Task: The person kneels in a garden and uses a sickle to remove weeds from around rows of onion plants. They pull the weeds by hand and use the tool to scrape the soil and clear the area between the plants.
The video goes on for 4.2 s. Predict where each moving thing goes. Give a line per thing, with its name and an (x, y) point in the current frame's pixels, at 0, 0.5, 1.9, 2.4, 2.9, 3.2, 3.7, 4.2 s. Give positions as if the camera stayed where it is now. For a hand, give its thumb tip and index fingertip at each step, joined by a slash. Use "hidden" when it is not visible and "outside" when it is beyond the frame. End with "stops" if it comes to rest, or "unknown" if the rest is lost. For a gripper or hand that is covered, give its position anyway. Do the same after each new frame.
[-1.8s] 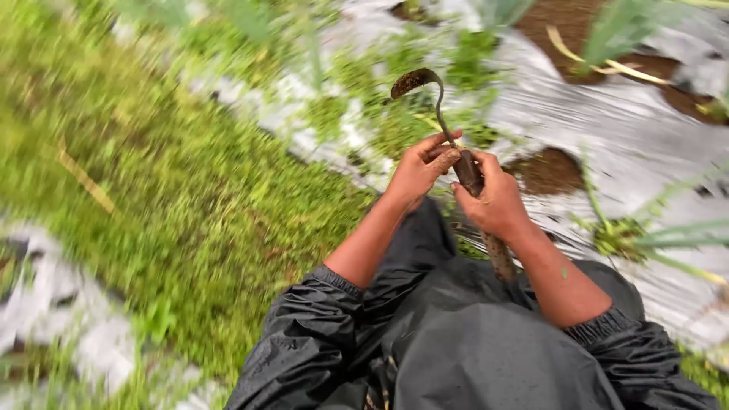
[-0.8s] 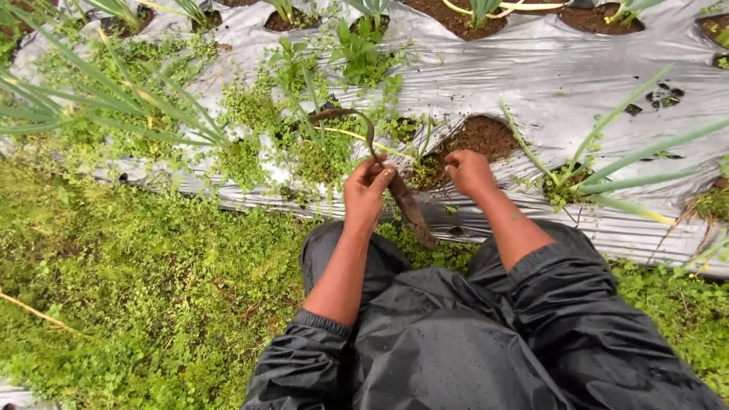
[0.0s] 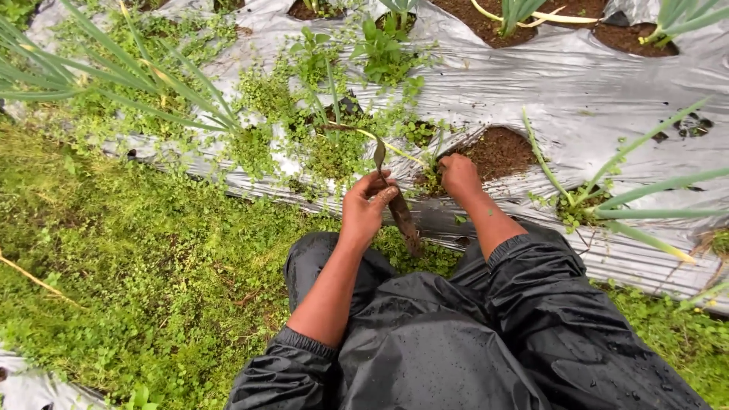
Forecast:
sickle with wooden handle: (380, 175) (398, 161) (390, 154) stops
bunch of small green weeds: (428, 180) (428, 180) (442, 164) (466, 161) (452, 173) (428, 176) (428, 176) (451, 166)
left hand: (396, 190)/(386, 171) (409, 177)/(401, 160) (401, 169)/(393, 153) stops
right hand: (443, 165)/(440, 163) (454, 165)/(451, 164) (438, 173)/(445, 173) (460, 167)/(463, 163) (452, 183)/(455, 177) (424, 194)/(430, 180) (427, 188)/(433, 179) (453, 176)/(454, 171)

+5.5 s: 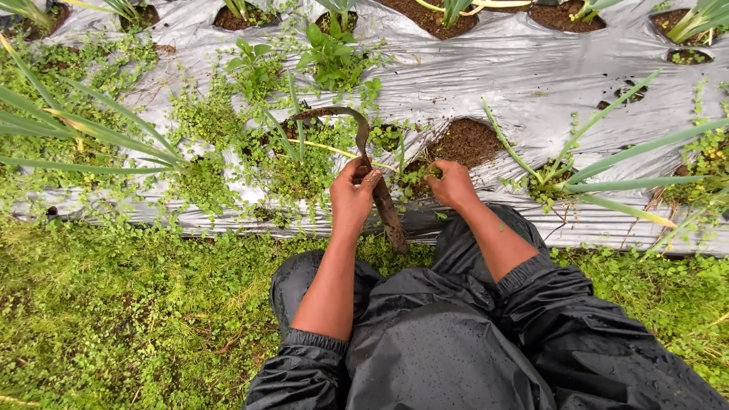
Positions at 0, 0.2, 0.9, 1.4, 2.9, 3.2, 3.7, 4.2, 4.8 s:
sickle with wooden handle: (364, 161) (365, 161) (366, 160) (366, 161) (365, 160) (373, 158) (429, 177) (426, 184) (424, 181)
bunch of small green weeds: (429, 172) (419, 171) (429, 167) (434, 164) (418, 180) (456, 173) (561, 180) (531, 188) (530, 189)
left hand: (380, 172)/(369, 159) (380, 171)/(369, 158) (381, 170)/(370, 159) (381, 172)/(370, 158) (381, 171)/(370, 157) (388, 170)/(379, 153) (436, 197)/(431, 177) (432, 202)/(428, 184) (430, 201)/(427, 183)
right hand: (429, 176)/(429, 168) (420, 174)/(422, 163) (436, 172)/(434, 164) (441, 164)/(441, 153) (419, 190)/(426, 190) (448, 187)/(460, 186) (558, 187)/(564, 184) (527, 199)/(532, 193) (536, 199)/(535, 202)

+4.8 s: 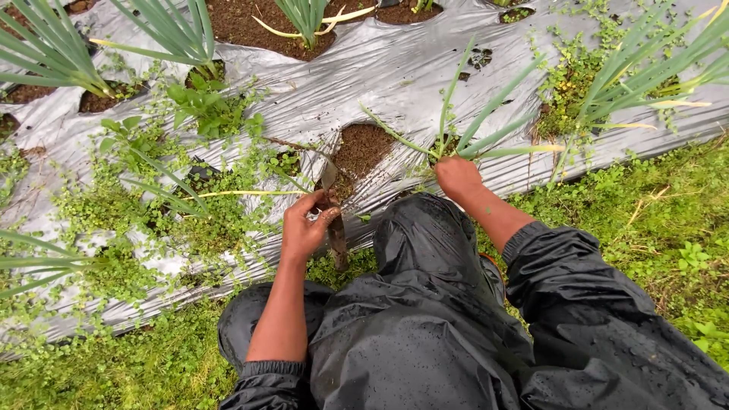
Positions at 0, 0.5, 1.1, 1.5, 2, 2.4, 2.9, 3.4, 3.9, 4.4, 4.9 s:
sickle with wooden handle: (327, 194) (323, 195) (320, 195) (319, 196) (322, 195) (324, 194) (342, 183) (413, 102) (426, 170) (428, 179) (430, 182)
bunch of small green weeds: (434, 166) (439, 162) (425, 165) (426, 160) (429, 154) (443, 151) (468, 167) (579, 178) (510, 168) (458, 164) (474, 158)
left hand: (339, 210)/(330, 194) (335, 211)/(327, 196) (335, 211)/(327, 196) (332, 211)/(324, 196) (334, 209)/(327, 196) (336, 210)/(328, 196) (354, 203)/(346, 184) (423, 127)/(414, 101) (432, 170)/(426, 165) (440, 183)/(434, 177) (442, 190)/(436, 183)
right hand: (442, 173)/(443, 176) (442, 174)/(452, 174) (423, 175)/(429, 164) (433, 167)/(435, 150) (433, 164)/(435, 156) (438, 163)/(446, 158) (468, 175)/(461, 165) (564, 171)/(561, 163) (494, 168)/(492, 167) (455, 178)/(461, 167) (469, 157)/(470, 158)

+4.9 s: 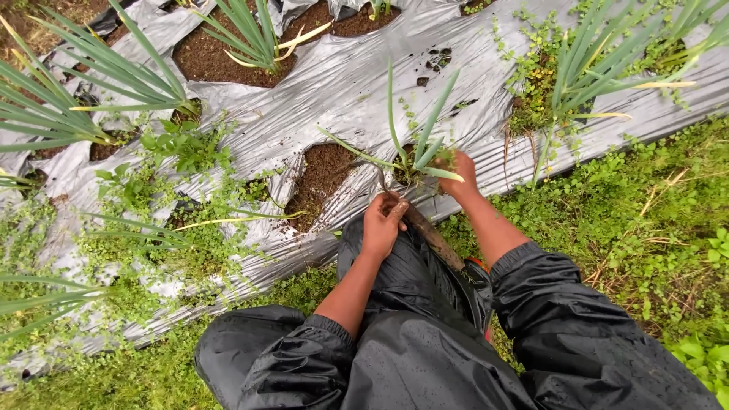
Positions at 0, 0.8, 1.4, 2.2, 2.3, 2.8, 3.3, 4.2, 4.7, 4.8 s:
bunch of small green weeds: (442, 163) (431, 163) (438, 165) (436, 166) (436, 166) (427, 139) (438, 144) (431, 173) (443, 171) (438, 171)
left hand: (402, 202)/(399, 195) (413, 213)/(409, 203) (397, 195)/(394, 191) (401, 203)/(397, 198) stops
right hand: (436, 163)/(438, 164) (436, 167)/(439, 157) (442, 171)/(440, 158) (431, 161)/(437, 152) (433, 160)/(438, 151) (422, 148)/(424, 142) (427, 155)/(427, 153) (424, 175)/(432, 173) (446, 177)/(443, 157) (443, 176)/(441, 157)

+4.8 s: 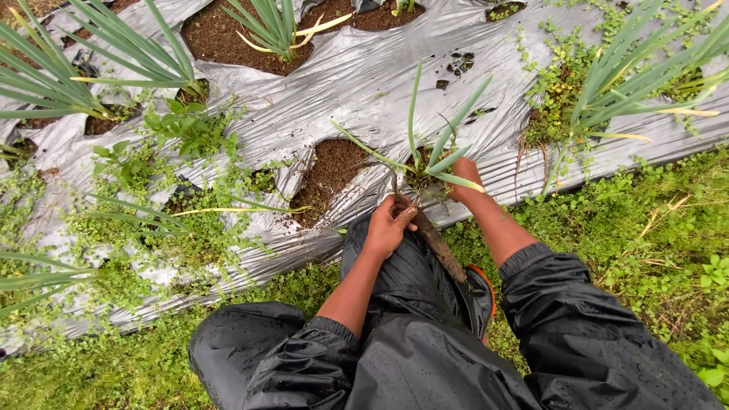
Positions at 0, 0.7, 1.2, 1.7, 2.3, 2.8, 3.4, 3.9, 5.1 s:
bunch of small green weeds: (448, 178) (450, 174) (432, 155) (430, 157) (495, 174) (468, 177) (477, 194) (432, 205) (416, 191)
right hand: (453, 183)/(452, 165) (451, 176)/(452, 167) (425, 167)/(426, 149) (415, 172)/(429, 169) (485, 167)/(484, 166) (466, 171)/(459, 170) (464, 195)/(466, 183) (430, 208)/(421, 193) (419, 198)/(418, 182)

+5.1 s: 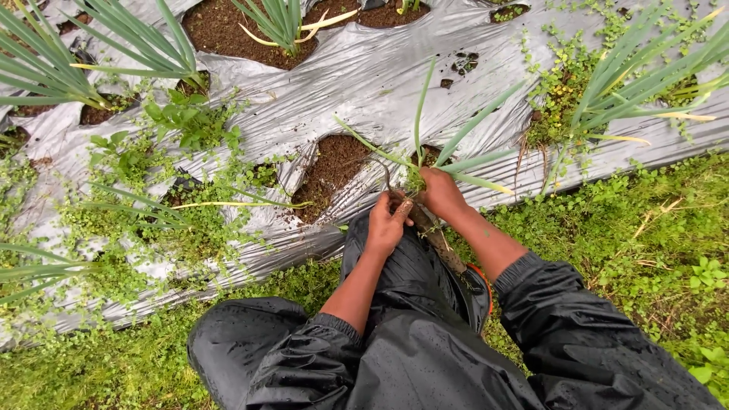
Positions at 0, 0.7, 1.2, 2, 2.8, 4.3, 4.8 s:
sickle with wooden handle: (393, 192) (394, 193) (395, 195) (442, 213) (468, 226) (198, 228) (197, 217)
bunch of small green weeds: (418, 188) (516, 207) (540, 237) hidden hidden hidden hidden
left hand: (407, 202)/(403, 196) (404, 200)/(402, 196) (405, 198)/(403, 193) (448, 218)/(449, 210) (478, 237)/(477, 227) (216, 225)/(203, 221) (212, 217)/(197, 213)
right hand: (421, 195)/(420, 179) (494, 211)/(504, 211) (515, 240)/(512, 228) (550, 320)/(565, 322) (532, 328)/(549, 336) (284, 228)/(279, 211) (285, 153)/(278, 146)

